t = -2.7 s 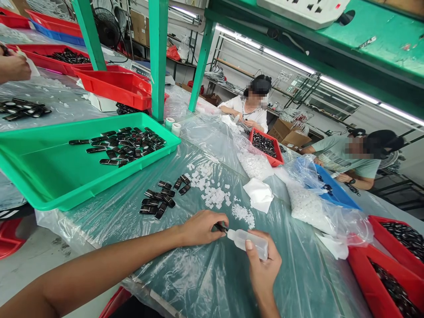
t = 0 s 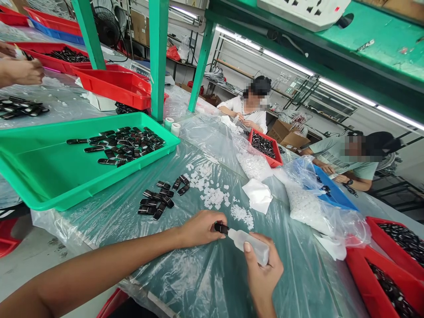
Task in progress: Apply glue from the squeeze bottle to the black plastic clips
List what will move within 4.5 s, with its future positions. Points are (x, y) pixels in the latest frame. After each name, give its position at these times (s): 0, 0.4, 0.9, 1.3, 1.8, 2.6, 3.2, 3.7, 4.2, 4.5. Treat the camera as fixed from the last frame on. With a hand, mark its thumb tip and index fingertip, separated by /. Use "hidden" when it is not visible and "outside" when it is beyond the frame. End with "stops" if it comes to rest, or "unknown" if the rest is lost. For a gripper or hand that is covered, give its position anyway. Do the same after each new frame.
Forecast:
translucent glue squeeze bottle: (251, 246) (254, 247) (251, 249) (252, 245) (253, 242) (256, 238) (272, 232) (280, 228) (273, 232) (273, 232)
left hand: (227, 238)/(225, 232) (227, 237)/(232, 230) (229, 237)/(231, 234) (229, 243)/(227, 233) (229, 245)/(229, 233) (229, 239)/(231, 230) (229, 237)/(233, 230) (228, 238)/(234, 234) stops
right hand: (246, 243)/(250, 237) (248, 244)/(252, 239) (242, 247)/(250, 240) (248, 243)/(251, 237) (252, 239)/(253, 235) (263, 232)/(256, 230) (285, 232)/(270, 233) (270, 226)/(278, 222) (265, 238)/(273, 246) (250, 243)/(257, 255)

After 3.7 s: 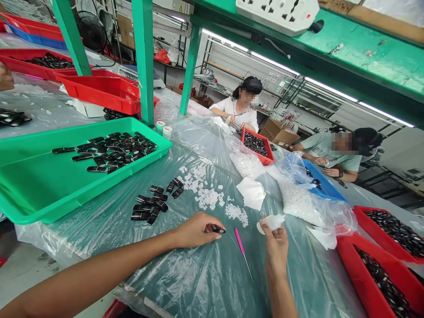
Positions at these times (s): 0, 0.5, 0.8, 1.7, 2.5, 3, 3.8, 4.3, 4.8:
pink-handled pick tool: (243, 253) (243, 253) (243, 253) (247, 241) (247, 237) (240, 249) (240, 253) (249, 244) (248, 243)
right hand: (263, 222)/(271, 218) (259, 234)/(267, 242) (245, 241)/(252, 252) (245, 240)/(244, 242) (243, 243)/(242, 239) (238, 252)/(237, 243) (237, 256)/(237, 246) (245, 250)/(247, 241) (244, 248)/(245, 239)

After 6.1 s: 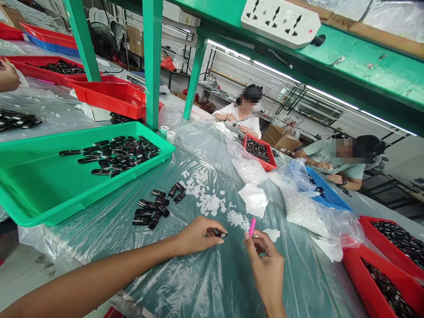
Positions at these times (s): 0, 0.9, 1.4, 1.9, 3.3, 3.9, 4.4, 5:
pink-handled pick tool: (250, 234) (250, 253) (251, 250) (252, 254) hidden (250, 273) stops
black plastic clip: (220, 234) (221, 239) (221, 241) (222, 240) (208, 204) (210, 208) (222, 229) (219, 226)
left hand: (224, 242)/(228, 235) (225, 248)/(229, 244) (226, 249)/(230, 245) (225, 249)/(229, 245) (209, 195)/(213, 207) (209, 196)/(216, 211) (227, 235)/(227, 241) (225, 230)/(219, 242)
right hand: (248, 238)/(251, 236) (242, 255)/(247, 248) (243, 252)/(245, 246) (244, 255)/(248, 250) (228, 236)/(224, 241) (215, 218)/(212, 218) (233, 232)/(231, 225) (229, 232)/(226, 220)

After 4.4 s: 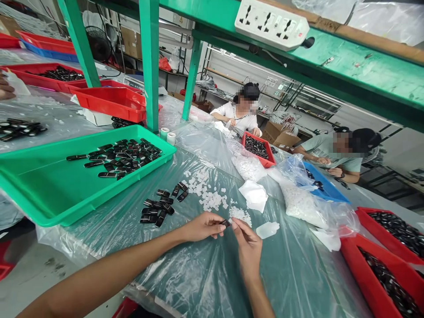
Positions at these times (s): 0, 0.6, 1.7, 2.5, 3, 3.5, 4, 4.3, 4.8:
black plastic clip: (224, 223) (221, 220) (219, 218) (221, 221) (223, 221) (217, 224) (187, 176) hidden hidden
left hand: (229, 228)/(230, 234) (227, 224)/(222, 235) (227, 222)/(228, 230) (229, 227)/(235, 229) (228, 225)/(232, 231) (226, 229)/(228, 235) (198, 177)/(199, 172) (159, 143)/(150, 128) (160, 196)/(165, 194)
right hand: (235, 226)/(233, 219) (231, 226)/(228, 215) (235, 220)/(234, 221) (234, 226)/(230, 222) (232, 228)/(230, 220) (227, 230)/(227, 223) (229, 232)/(227, 225) (225, 236)/(222, 230) (226, 237)/(222, 232)

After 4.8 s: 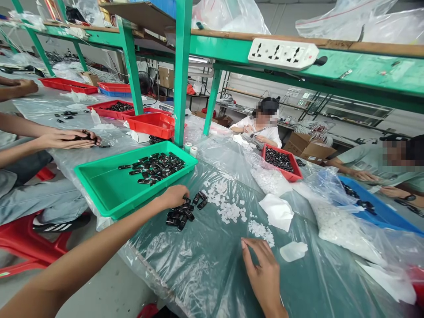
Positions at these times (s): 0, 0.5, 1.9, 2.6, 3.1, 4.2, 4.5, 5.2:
translucent glue squeeze bottle: (293, 251) (293, 251) (296, 242) (283, 234) (271, 240) (270, 244) (269, 244) (268, 247)
black plastic clip: (186, 200) (204, 199) (235, 221) (238, 222) (239, 231) (238, 232) stops
left hand: (184, 201)/(188, 200) (208, 203)/(213, 199) (244, 220)/(241, 224) (244, 221)/(247, 224) (246, 240)/(249, 232) (247, 240)/(249, 234) (246, 240)/(248, 234) (244, 240)/(251, 238)
right hand: (244, 248)/(241, 242) (254, 250)/(249, 243) (288, 242)/(291, 236) (293, 240)/(281, 238) (281, 238)/(272, 242) (271, 243)/(268, 240) (271, 243)/(268, 240) (268, 246)/(267, 242)

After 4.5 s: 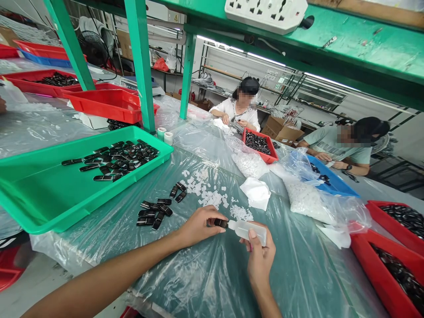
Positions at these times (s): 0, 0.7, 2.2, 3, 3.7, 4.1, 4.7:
left hand: (227, 230)/(229, 223) (225, 231)/(232, 227) (223, 228)/(227, 226) (226, 232)/(225, 225) (225, 233)/(223, 227) (226, 232)/(225, 226) (226, 235)/(222, 231)
right hand: (251, 230)/(248, 227) (249, 233)/(248, 229) (244, 234)/(244, 229) (257, 227)/(248, 226) (244, 234)/(246, 229) (256, 228)/(248, 225) (261, 224)/(251, 227)

